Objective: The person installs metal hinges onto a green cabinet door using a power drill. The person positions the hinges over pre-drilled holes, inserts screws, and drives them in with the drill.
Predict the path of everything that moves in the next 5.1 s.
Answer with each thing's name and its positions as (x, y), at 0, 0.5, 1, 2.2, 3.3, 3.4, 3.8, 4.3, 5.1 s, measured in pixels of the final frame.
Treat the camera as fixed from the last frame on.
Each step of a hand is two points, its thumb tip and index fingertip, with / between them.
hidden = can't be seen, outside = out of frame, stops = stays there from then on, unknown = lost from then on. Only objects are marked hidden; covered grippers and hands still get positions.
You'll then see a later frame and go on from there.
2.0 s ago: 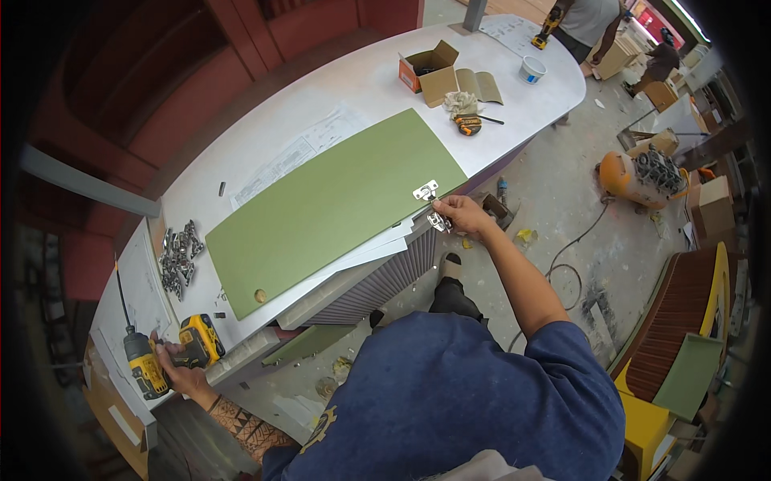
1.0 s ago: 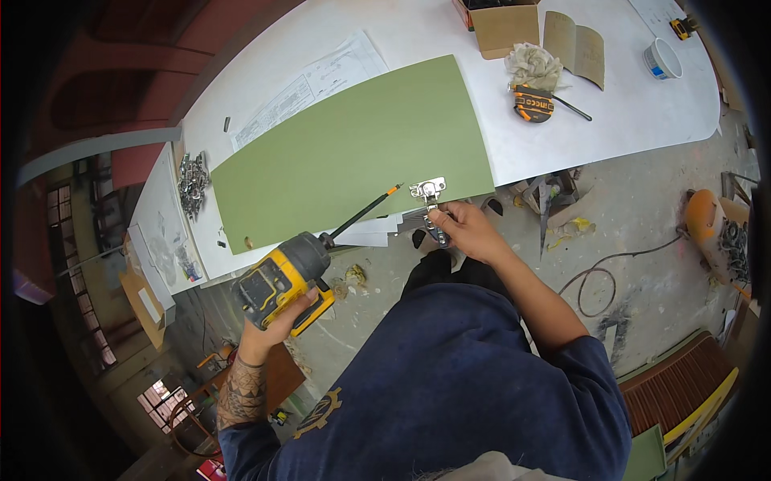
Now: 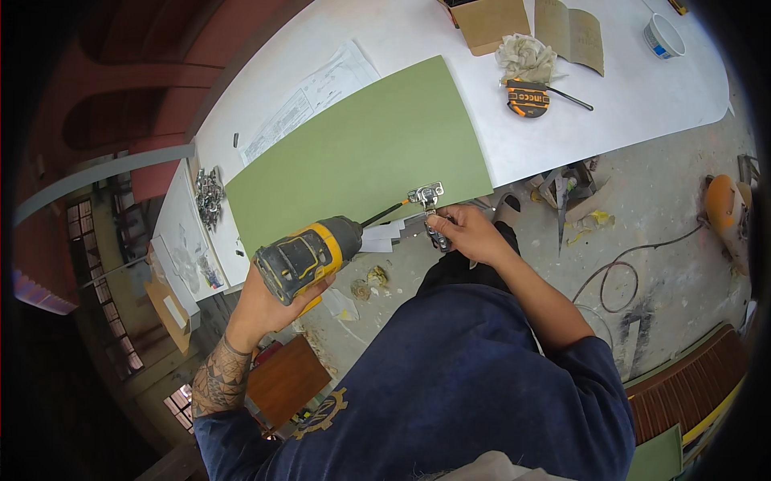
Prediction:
yellow and black cordless drill: (307, 259) (308, 257) (309, 256) (325, 247) (330, 250) (327, 253) (300, 315) (285, 347) (307, 352)
metal cabinet hinge: (430, 208) (430, 207) (430, 208) (430, 208) (431, 209) (431, 209) (433, 207) (447, 183) (447, 183)
left hand: (331, 279)/(324, 258) (333, 279)/(326, 257) (333, 279)/(325, 256) (333, 271)/(329, 245) (351, 270)/(345, 245) (353, 271)/(345, 248) (323, 312)/(321, 307) (288, 338)/(287, 328) (309, 344)/(304, 335)
right hand: (429, 217)/(433, 220) (429, 217)/(433, 219) (430, 217)/(434, 220) (429, 219)/(433, 222) (429, 219)/(433, 223) (429, 220)/(433, 224) (445, 215)/(451, 215) (284, 271)/(289, 257) (245, 218)/(244, 211)

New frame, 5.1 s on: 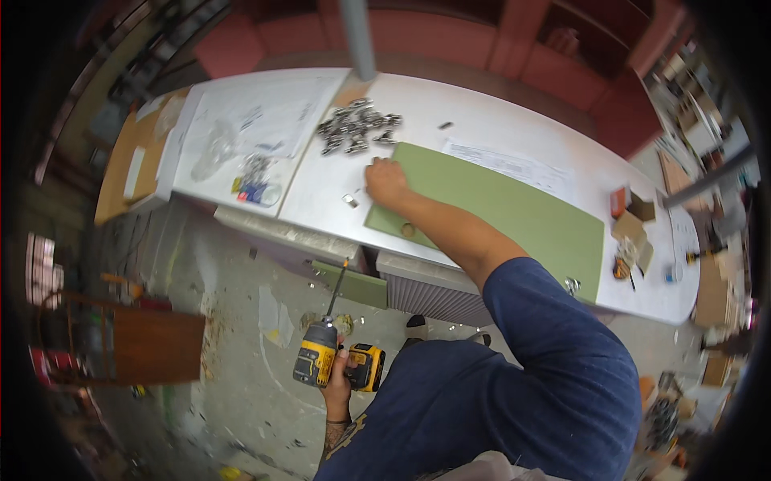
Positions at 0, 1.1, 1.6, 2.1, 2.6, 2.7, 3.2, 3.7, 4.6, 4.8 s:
yellow and black cordless drill: (330, 358) (520, 286) (564, 268) (592, 252) (602, 256) (600, 255) (601, 251) (611, 249) (599, 256) (575, 242)
left hand: (344, 351)/(338, 337) (527, 305)/(522, 298) (565, 290)/(560, 278) (590, 277)/(581, 263) (601, 279)/(592, 266) (599, 278)/(590, 264) (600, 274)/(589, 259) (609, 271)/(598, 258) (601, 278)/(590, 263) (580, 266)/(570, 255)
right hand: (371, 179)/(372, 172) (582, 292)/(579, 286) (571, 281)/(570, 275) (571, 277)/(568, 270) (571, 276)/(567, 270) (572, 277)/(567, 270) (573, 278)/(567, 271) (572, 281)/(563, 271) (560, 318)/(553, 311) (560, 319)/(551, 320)

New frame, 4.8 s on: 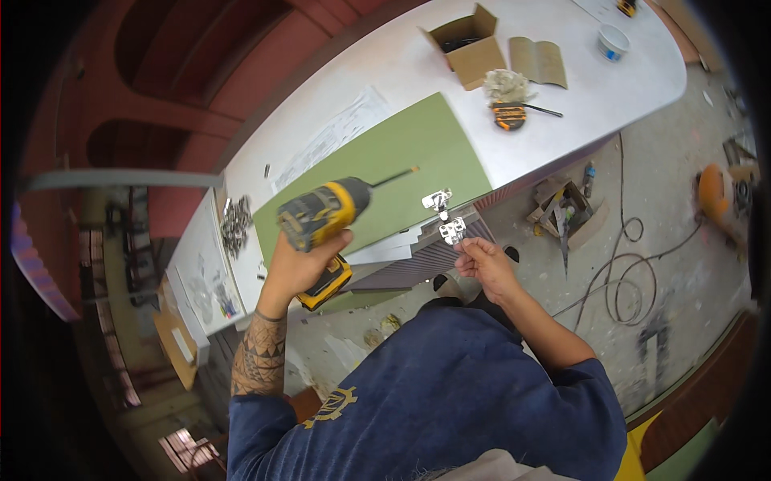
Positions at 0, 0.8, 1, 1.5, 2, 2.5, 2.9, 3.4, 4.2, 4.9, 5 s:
yellow and black cordless drill: (323, 220) (242, 369) (273, 380) (267, 382) (228, 321) (225, 290) (223, 288) (224, 294) (219, 300) stops
metal cabinet hinge: hidden (237, 226) (241, 217) (234, 210) (329, 303) (294, 283) (305, 270) (301, 273) (299, 277) (302, 285) (302, 287)
left hand: (347, 234)/(342, 225) (259, 355)/(260, 344) (295, 369)/(296, 361) (288, 372)/(288, 363) (236, 306)/(233, 297) (232, 273)/(230, 264) (236, 276)/(234, 267) (243, 284)/(241, 277) (280, 297)/(268, 283) (303, 277)/(300, 262) (302, 277)/(300, 264)
right hand: (467, 240)/(458, 246) (273, 249)/(267, 235) (260, 220)/(250, 210) (236, 187)/(234, 184) (337, 270)/(331, 286) (305, 273)/(314, 274) (316, 263)/(333, 264) (312, 267)/(335, 263) (309, 270)/(328, 271) stops

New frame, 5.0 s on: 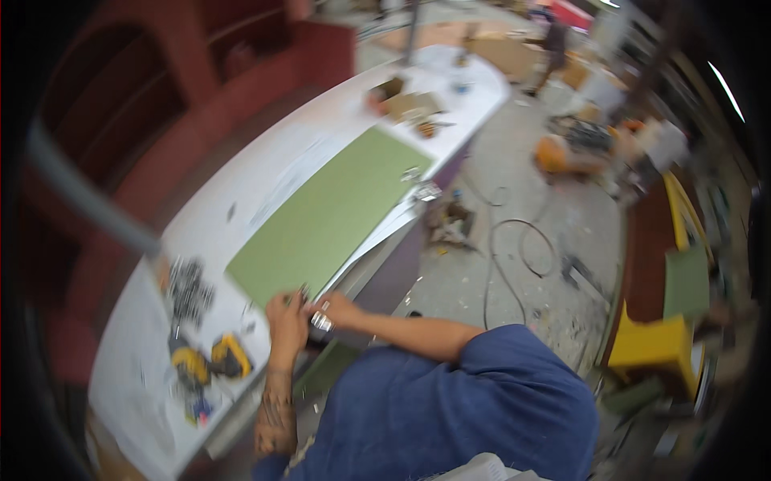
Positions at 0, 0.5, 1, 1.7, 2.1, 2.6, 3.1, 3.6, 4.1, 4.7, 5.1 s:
left hand: (301, 308)/(295, 292) (247, 319)/(236, 306) (251, 307)/(248, 302) (145, 311)/(145, 302) (138, 267)/(140, 262) (158, 264)/(159, 268) (156, 267)/(160, 270) (292, 304)/(292, 284) (301, 316)/(303, 289) (298, 308)/(303, 290) (299, 307)/(304, 290)
right hand: (304, 307)/(317, 311) (315, 299)/(328, 306) (314, 299)/(327, 305) (316, 297)/(326, 309) (318, 300)/(327, 309) (318, 299)/(323, 305) (317, 304)/(325, 307) stops

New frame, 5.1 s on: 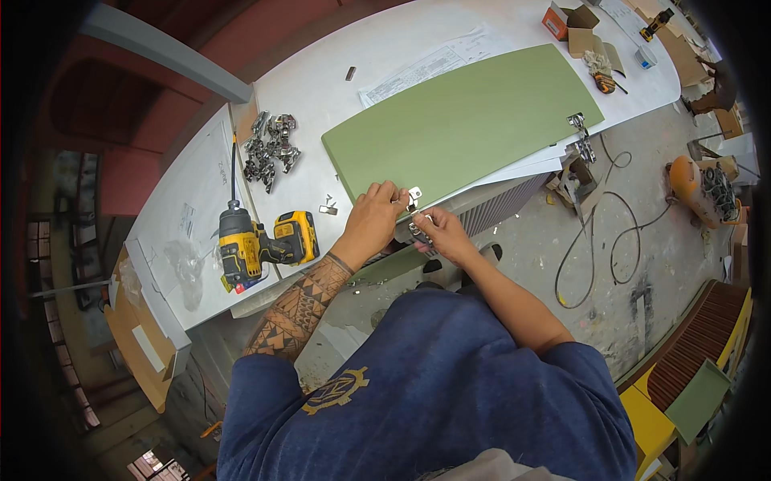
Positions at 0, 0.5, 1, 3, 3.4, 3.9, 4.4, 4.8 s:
yellow and black cordless drill: (255, 244) (255, 244) (255, 244) (315, 250) (309, 242) (314, 234) stops
left hand: (394, 207)/(408, 190) (391, 206)/(405, 187) (309, 267)/(279, 264) (338, 272)/(329, 260) (331, 265)/(320, 253) (333, 258)/(323, 241) stops
right hand: (415, 211)/(415, 218) (412, 207)/(414, 217) (431, 207)/(439, 209) (424, 192)/(410, 188) stops

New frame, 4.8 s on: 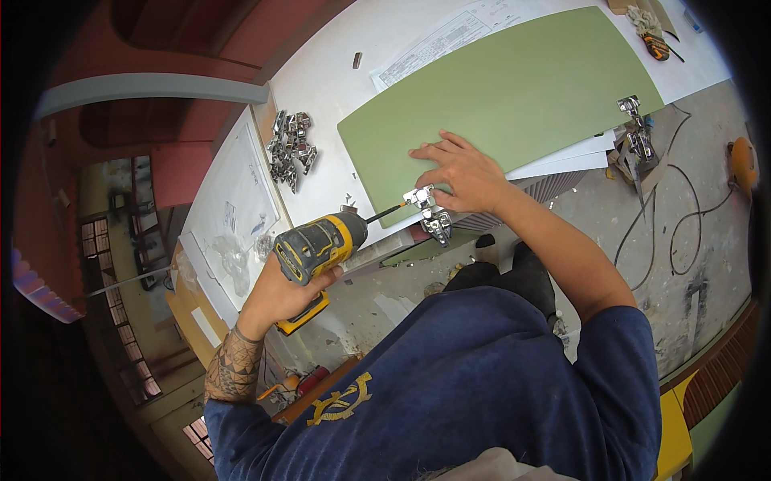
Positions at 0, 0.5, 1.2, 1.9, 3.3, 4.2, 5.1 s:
yellow and black cordless drill: (318, 250) (324, 235) (334, 223) (339, 226) (347, 330) (361, 288) (337, 243)
left hand: (338, 271)/(333, 252) (339, 257)/(335, 236) (342, 245)/(345, 224) (350, 248)/(351, 226) (357, 323)/(353, 309) (383, 293)/(385, 275) (358, 265)/(355, 257)

